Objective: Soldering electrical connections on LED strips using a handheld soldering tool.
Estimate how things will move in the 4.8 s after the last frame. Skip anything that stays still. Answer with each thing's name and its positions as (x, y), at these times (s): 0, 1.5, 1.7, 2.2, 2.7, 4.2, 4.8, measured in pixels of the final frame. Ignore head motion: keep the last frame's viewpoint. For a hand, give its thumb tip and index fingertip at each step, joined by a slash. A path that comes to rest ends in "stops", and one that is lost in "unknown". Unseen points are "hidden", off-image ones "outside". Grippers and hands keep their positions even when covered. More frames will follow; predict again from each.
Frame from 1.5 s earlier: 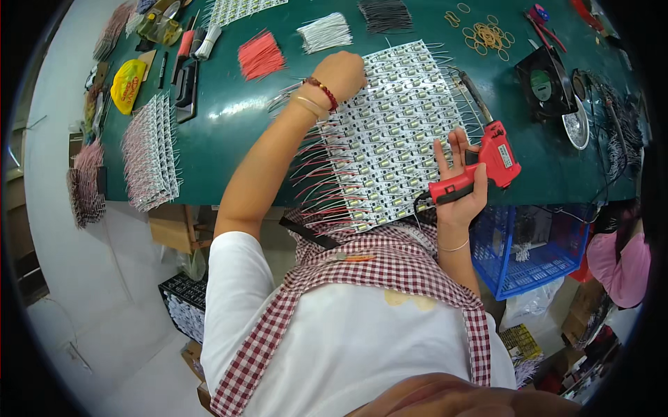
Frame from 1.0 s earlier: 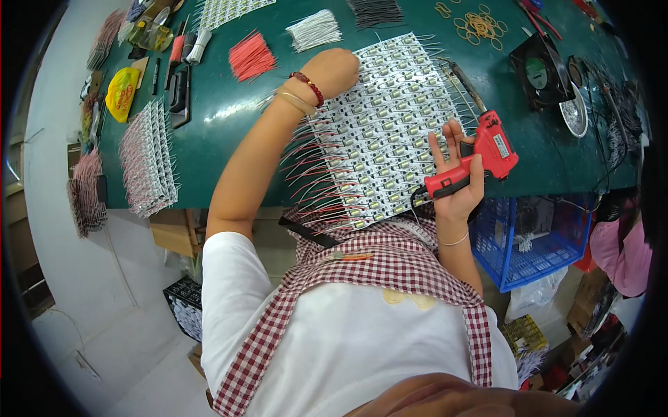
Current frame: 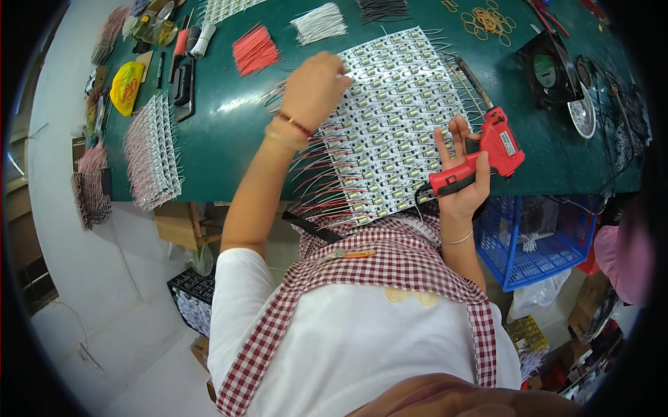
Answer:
left hand: (349, 79)/(340, 74) (356, 97)/(344, 99) (319, 109)/(310, 112) (366, 101)/(357, 102) (373, 104)/(363, 103) (370, 127)/(361, 126) (335, 145)/(329, 152)

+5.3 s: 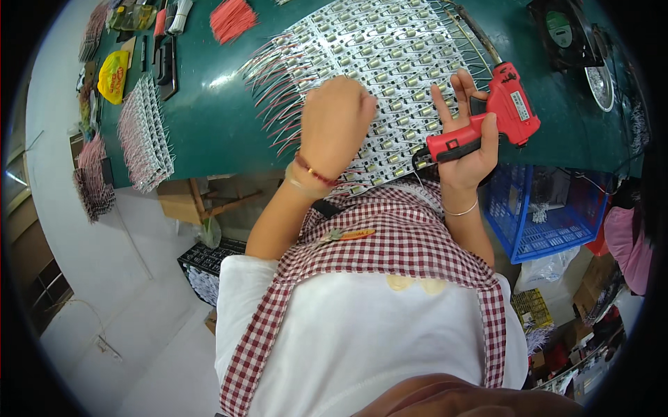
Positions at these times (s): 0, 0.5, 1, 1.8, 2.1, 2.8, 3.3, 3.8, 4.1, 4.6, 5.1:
red soldering gun: (510, 106) (511, 106) (511, 106) (512, 107) (513, 106) (522, 115) (521, 114) (518, 113) (517, 112) (516, 111) (518, 124)
left hand: (370, 98)/(361, 103) (370, 117)/(360, 109) (348, 133)/(339, 140) (351, 147)/(341, 156) (406, 153)/(400, 147) (397, 157)/(387, 153) (407, 152)/(399, 152) (349, 166)/(340, 173) (409, 168)/(404, 165) (362, 175)/(353, 182) (373, 182)/(366, 137)
right hand: (493, 114)/(479, 93) (494, 113)/(480, 91) (495, 113)/(480, 91) (497, 114)/(481, 92) (506, 119)/(486, 93) (511, 126)/(493, 102) (509, 122)/(491, 99) (508, 120)/(490, 98) unknown

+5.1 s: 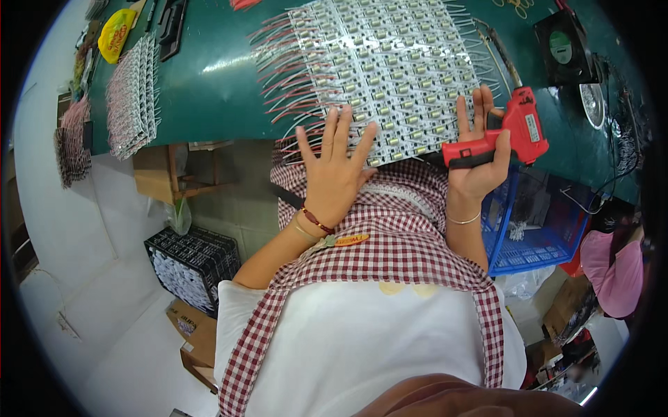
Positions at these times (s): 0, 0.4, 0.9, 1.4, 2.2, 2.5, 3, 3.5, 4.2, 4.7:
red soldering gun: (524, 129) (525, 145) (565, 167) (569, 165) (576, 162) (575, 158) (573, 152) (573, 155) (573, 159) (571, 143)
left hand: (369, 173)/(373, 123) (364, 173)/(363, 118) outside outside outside outside outside outside outside outside
right hand: (507, 130)/(499, 111) (507, 147)/(501, 127) (550, 168)/(546, 144) unknown

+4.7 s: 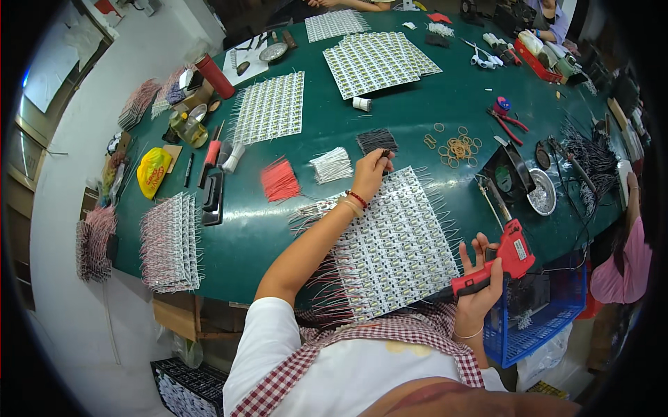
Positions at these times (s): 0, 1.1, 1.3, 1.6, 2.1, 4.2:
red soldering gun: (512, 250) (435, 234) (432, 238) (419, 240) (412, 245) (403, 208)
small bunch of black wires: (386, 154) (402, 261) (400, 262) (391, 267) (389, 269) (342, 194)
left hand: (385, 156)/(390, 158) (405, 262)/(409, 262) (404, 266)/(408, 266) (390, 268)/(390, 266) (388, 271)/(389, 266) (336, 201)/(346, 194)
right hand: (499, 259)/(494, 244) (411, 262)/(419, 250) (409, 265)/(421, 250) (400, 269)/(410, 255) (397, 272)/(408, 255) (390, 229)/(397, 237)

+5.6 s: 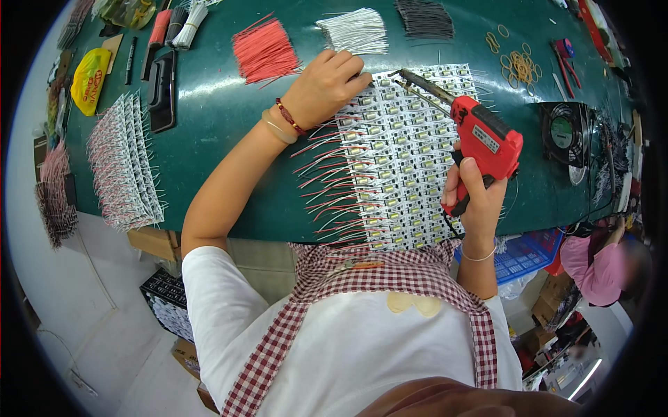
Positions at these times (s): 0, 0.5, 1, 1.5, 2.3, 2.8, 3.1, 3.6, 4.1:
red soldering gun: (482, 133) (469, 146) (471, 148) (478, 149) (488, 156) (472, 167) (464, 167) (463, 169) (479, 175)
small bunch of black wires: (361, 75) (365, 87) (367, 85) (369, 84) (371, 85) (372, 104) stops
left hand: (352, 85)/(367, 77) (357, 99)/(372, 92) (360, 99)/(372, 92) (361, 101)/(372, 91) (360, 98)/(372, 90) (364, 113)/(378, 107) stops
right hand: (464, 157)/(457, 151) (450, 170)/(448, 173) (450, 174)/(450, 165) (456, 173)/(454, 163) (467, 177)/(461, 161) (450, 189)/(447, 195) (443, 192)/(443, 185) (443, 194)/(441, 202) (455, 198)/(451, 207)

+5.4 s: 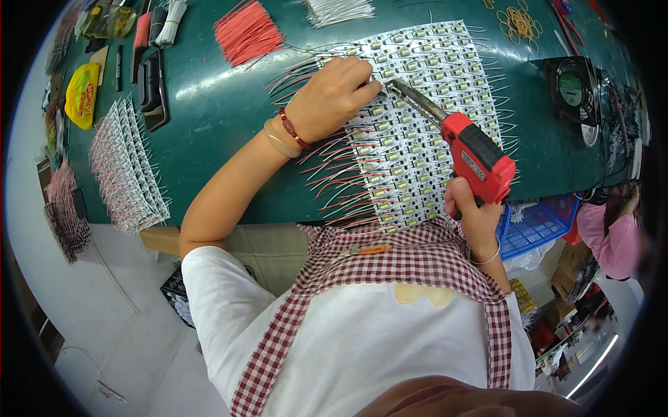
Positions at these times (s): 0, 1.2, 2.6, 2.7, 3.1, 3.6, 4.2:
red soldering gun: (474, 153) (491, 158) (610, 201) (613, 222) (532, 184) (477, 169) (475, 175)
small bunch of black wires: (372, 82) (372, 81) (357, 75) (371, 85) (368, 93) (373, 98) (375, 98)
left hand: (362, 95)/(377, 86) (363, 97)/(378, 85) (349, 83)/(364, 73) (371, 89)/(378, 79) (361, 97)/(373, 90) (362, 107)/(383, 99) (364, 110)/(383, 100)
right hand: (457, 179)/(452, 172) (465, 180)/(458, 183) (602, 189)/(598, 185) (605, 211)/(604, 199) (505, 200)/(503, 173) (450, 192)/(454, 192) (443, 203)/(449, 196)

